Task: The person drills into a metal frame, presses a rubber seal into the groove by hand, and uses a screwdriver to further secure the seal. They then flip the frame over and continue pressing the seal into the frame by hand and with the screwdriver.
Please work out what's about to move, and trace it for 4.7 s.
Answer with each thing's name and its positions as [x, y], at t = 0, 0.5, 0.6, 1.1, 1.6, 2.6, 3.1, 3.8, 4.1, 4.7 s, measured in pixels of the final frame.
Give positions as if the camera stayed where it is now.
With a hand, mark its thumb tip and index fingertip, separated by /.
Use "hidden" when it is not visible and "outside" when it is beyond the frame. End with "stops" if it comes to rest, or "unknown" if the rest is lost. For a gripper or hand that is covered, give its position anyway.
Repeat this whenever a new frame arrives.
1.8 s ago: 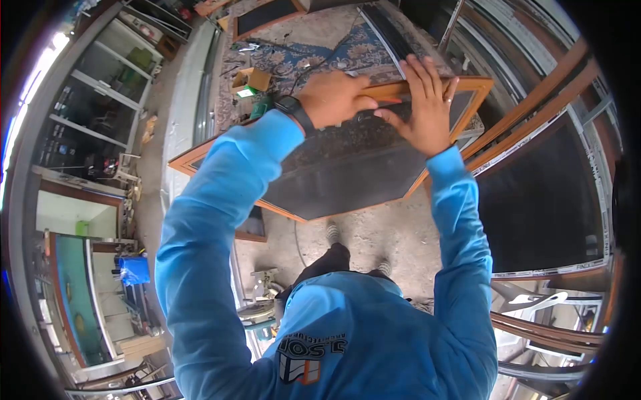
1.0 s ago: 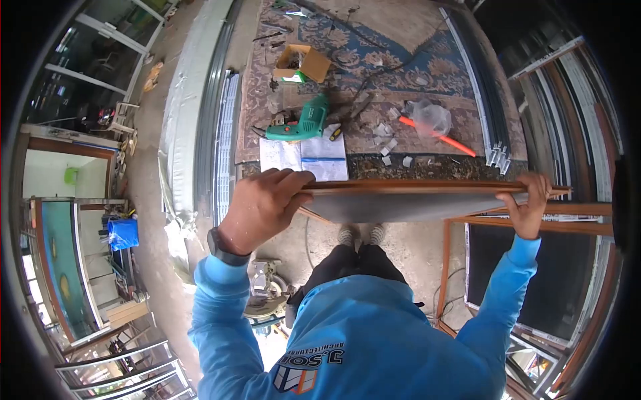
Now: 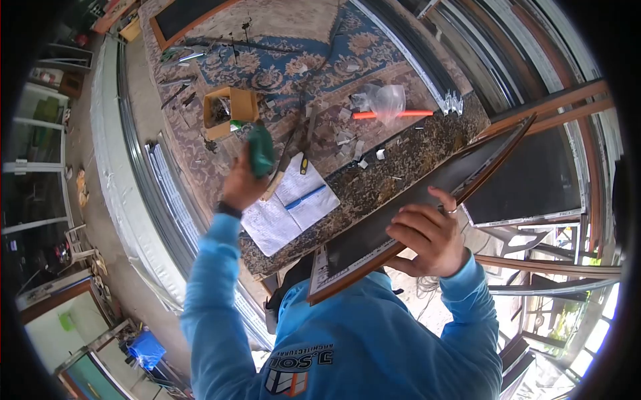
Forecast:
green electric drill: [259, 152] [181, 332] [250, 375] [337, 357] [336, 341] [345, 344] [343, 339] [356, 328] [364, 324] [365, 337]
left hand: [263, 177]/[245, 142] [161, 380]/[68, 271] outside/[116, 322] outside/[283, 375] outside/[309, 358] outside/[325, 376] outside/[327, 365] outside/[350, 361] outside/[364, 345] outside/[338, 349]
right hand: [384, 260]/[394, 231] [368, 271]/[386, 241] [364, 278]/[384, 244] [372, 260]/[389, 241] [365, 272]/[385, 241] [365, 264]/[380, 247] stops

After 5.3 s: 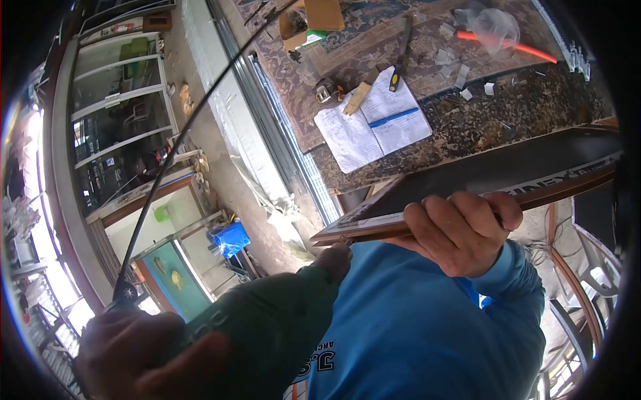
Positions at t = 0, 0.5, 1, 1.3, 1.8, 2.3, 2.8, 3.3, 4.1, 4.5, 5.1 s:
brown metal frame with mesh screen: [473, 178] [491, 182] [456, 177] [425, 179] [470, 181] [527, 164] [503, 179] [501, 180] [516, 169] [521, 167] [524, 165]
green electric drill: [255, 330] [150, 288] [354, 50] [360, 62] [356, 50] stops
small dark seal piece: hidden hidden hidden hidden hidden hidden [347, 122] [343, 243] hidden hidden hidden
left hand: outside/[172, 308] [133, 335]/[104, 242] [357, 73]/[365, 36] [367, 73]/[361, 34] [333, 82]/[338, 80] [425, 56]/[420, 51] [334, 126]/[335, 105] [337, 258]/[347, 251] [356, 248]/[362, 233] [363, 249]/[372, 234] [363, 246]/[371, 234]
right hand: [394, 227]/[420, 214] [390, 230]/[419, 217] [411, 219]/[419, 216] [398, 229]/[417, 216] [407, 230]/[413, 216] [408, 227]/[419, 214] [411, 225]/[414, 212] [470, 209]/[469, 204] [471, 216]/[466, 203] [473, 215]/[467, 198] [475, 214]/[468, 194]

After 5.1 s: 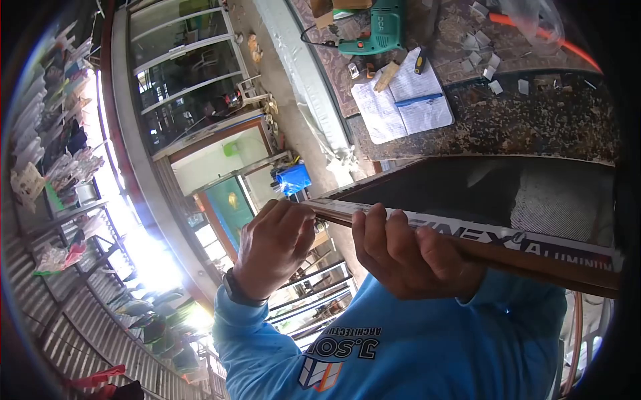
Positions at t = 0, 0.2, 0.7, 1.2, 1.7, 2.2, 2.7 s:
brown metal frame with mesh screen: [471, 200] [475, 199] [482, 199] [484, 201] [501, 205] [350, 209] [320, 220]
screwdriver with yellow and black handle: [425, 46] [425, 46] [425, 46] [425, 46] [425, 46] [425, 46] [343, 20]
right hand: [374, 229]/[372, 211] [374, 230]/[370, 213] [375, 232]/[370, 211] [373, 232]/[369, 211] [375, 242]/[368, 218] [434, 23]/[425, 23] [388, 22]/[379, 6]

